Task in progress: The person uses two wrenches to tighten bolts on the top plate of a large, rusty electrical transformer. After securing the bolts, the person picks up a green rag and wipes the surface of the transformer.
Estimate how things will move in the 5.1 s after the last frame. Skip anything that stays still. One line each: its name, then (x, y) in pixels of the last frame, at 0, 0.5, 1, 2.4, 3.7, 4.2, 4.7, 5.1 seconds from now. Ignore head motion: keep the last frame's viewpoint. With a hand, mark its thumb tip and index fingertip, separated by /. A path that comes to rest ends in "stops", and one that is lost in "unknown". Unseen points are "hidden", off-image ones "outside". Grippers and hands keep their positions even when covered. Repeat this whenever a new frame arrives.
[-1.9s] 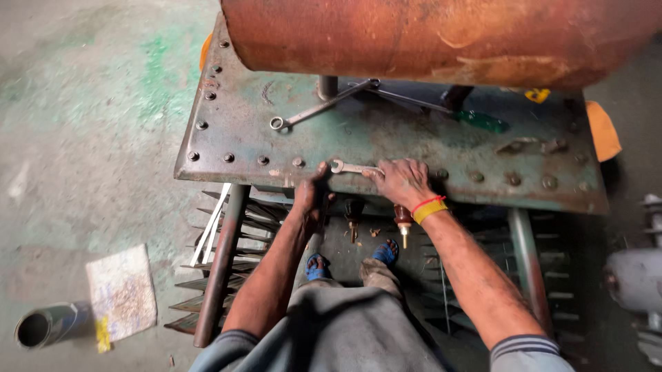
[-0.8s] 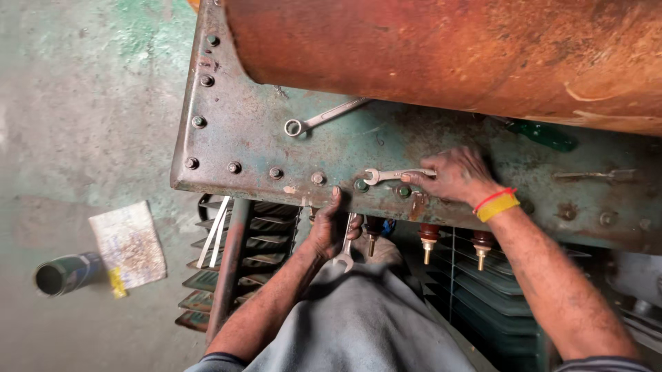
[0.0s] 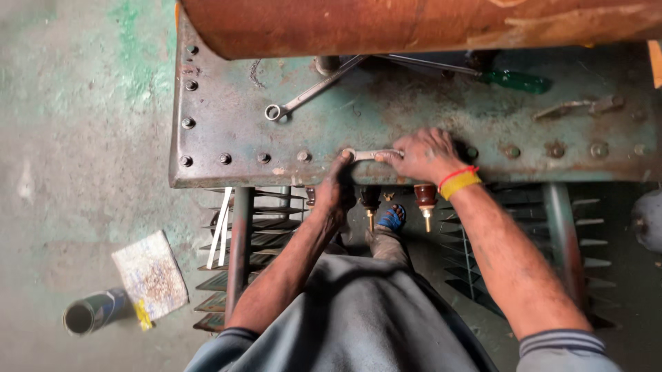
silver open-ended wrench: (378, 155) (357, 186) (383, 156) (388, 181) (360, 168) (384, 181) (371, 151) (374, 150)
left hand: (345, 153)/(356, 167) (340, 151)/(354, 157) (325, 156)/(347, 154) (336, 161)/(355, 178) (343, 142)/(353, 149) (322, 148)/(349, 160) (342, 154)/(352, 166) (343, 146)/(357, 152)
right hand: (380, 159)/(395, 155) (357, 204)/(371, 204) (387, 161)/(414, 161) (390, 192)/(412, 192) (362, 185)/(380, 191) (386, 191)/(410, 194) (375, 158)/(398, 154) (369, 158)/(393, 153)

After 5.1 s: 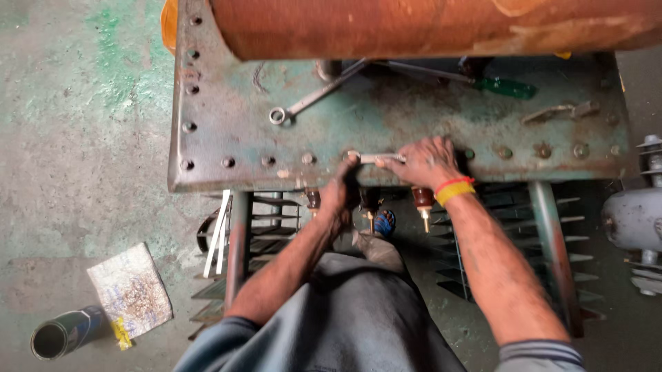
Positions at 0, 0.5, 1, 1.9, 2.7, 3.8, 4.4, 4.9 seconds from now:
silver open-ended wrench: (383, 158) (373, 166) (307, 109) (350, 165) (295, 179) (306, 188) (328, 133) (338, 180)
silver open-ended wrench: (347, 214) (345, 211) (323, 223) (324, 211) (326, 206) (318, 207) hidden hidden
left hand: (354, 155)/(366, 160) (353, 169)/(351, 179) (319, 197)/(320, 186) (321, 187)/(328, 186) (317, 191)/(329, 190) (304, 191)/(313, 193) (301, 156)/(302, 161) (302, 156)/(309, 161)
right hand: (379, 166)/(400, 161) (380, 176)/(401, 180) (320, 117)/(331, 114) (356, 173)/(376, 173) (306, 236)/(272, 219) (306, 237)/(287, 213) (308, 87)/(318, 80) (350, 204)/(361, 208)

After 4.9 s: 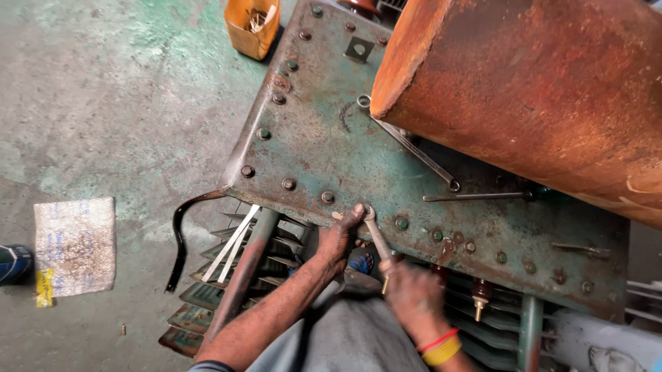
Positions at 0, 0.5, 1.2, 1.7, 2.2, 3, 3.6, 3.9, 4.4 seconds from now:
silver open-ended wrench: (379, 240) (344, 224) (373, 242) (388, 231) (365, 241) (364, 233) (395, 211) (390, 209) (382, 215)
left hand: (361, 209)/(360, 212) (347, 247)/(352, 246) (348, 238)/(351, 239) (350, 235)/(350, 232) (352, 247)/(357, 246) (350, 227)/(357, 231) (348, 216)/(353, 230) (354, 209)/(357, 230) (364, 210)/(367, 229)
right hand: (386, 269)/(391, 274) (303, 232)/(298, 254) (393, 254)/(388, 266) (405, 237)/(410, 255) (350, 270)/(359, 293) (377, 255)/(370, 256) (410, 208)/(423, 215) (404, 204)/(411, 205) (397, 216)/(400, 216)

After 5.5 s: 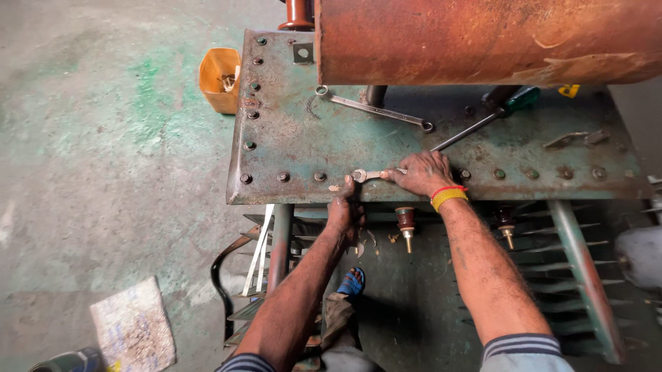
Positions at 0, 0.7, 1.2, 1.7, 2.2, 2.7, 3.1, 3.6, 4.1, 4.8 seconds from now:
silver open-ended wrench: (380, 175) (366, 197) (388, 188) (381, 181) (375, 185) (366, 183) (390, 201) (380, 182) (380, 180) (402, 258)
silver open-ended wrench: (358, 229) (358, 234) (349, 225) (350, 224) (351, 230) (353, 217) (352, 226) (347, 228) (356, 225) (323, 230)
left hand: (348, 175)/(358, 191) (356, 180)/(364, 189) (343, 179)/(357, 196) (343, 179)/(359, 196) (344, 179)/(356, 194) (348, 173)/(356, 188) (351, 184)/(355, 200) (346, 186)/(352, 200) (351, 176)/(360, 188) (330, 207)/(339, 211)
right hand: (382, 177)/(399, 174) (364, 211)/(371, 225) (392, 190)/(419, 199) (384, 184)/(406, 188) (379, 188)/(400, 198) (366, 203)/(377, 217) (390, 209)/(414, 230) (382, 185)/(407, 192) (378, 184)/(405, 193) (400, 276)/(388, 295)

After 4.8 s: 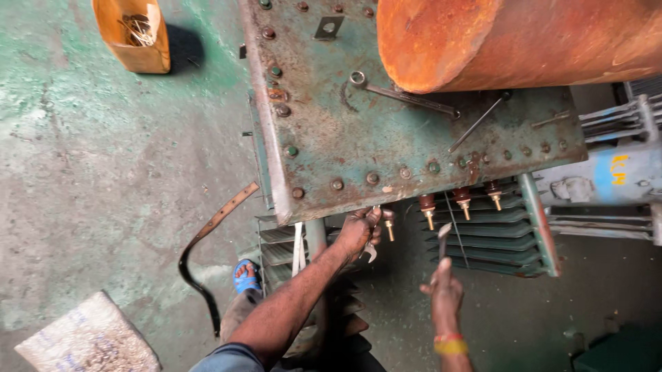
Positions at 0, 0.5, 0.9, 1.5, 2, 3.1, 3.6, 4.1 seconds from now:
silver open-ended wrench: (443, 246) (363, 298) (374, 333) (367, 253) (379, 203) (371, 192) (346, 161) (395, 189)
silver open-ended wrench: (372, 234) (340, 224) (310, 226) (330, 235) (337, 231) (336, 214) (334, 223) (333, 230)
left hand: (377, 210)/(385, 212) (338, 201)/(346, 202) (319, 193)/(326, 196) (329, 194)/(344, 202) (326, 183)/(347, 188) (331, 169)/(352, 178) (308, 196)/(330, 193) (321, 181)/(347, 189)
right hand: (447, 263)/(434, 280) (372, 313)/(366, 328) (369, 353)/(374, 353) (360, 268)/(364, 271) (381, 213)/(391, 221) (370, 234)/(373, 192) (289, 167)/(298, 153) (435, 170)/(438, 167)

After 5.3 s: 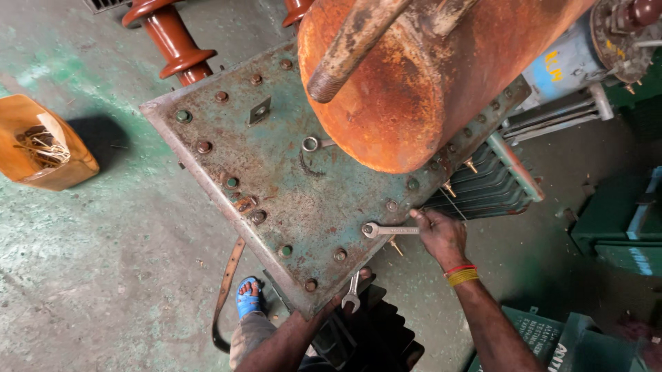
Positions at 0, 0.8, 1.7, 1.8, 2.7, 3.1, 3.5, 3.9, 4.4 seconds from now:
silver open-ended wrench: (393, 230) (351, 248) (391, 246) (377, 250) (397, 228) (391, 227) (371, 251) (355, 214) (360, 257)
left hand: (326, 243)/(352, 237) (324, 244)/(350, 237) (319, 239)/(346, 232) (319, 240)/(346, 233) (314, 239)/(342, 233) (317, 242)/(345, 237) (323, 251)/(349, 249) (314, 253)/(335, 247) (351, 258)/(364, 248)
right hand: (414, 213)/(422, 213) (325, 286)/(321, 265) (398, 269)/(412, 243) (384, 296)/(382, 267) (429, 210)/(430, 201) (410, 214)/(415, 211) (372, 277)/(366, 288) (328, 178)/(311, 173) (373, 282)/(362, 281)

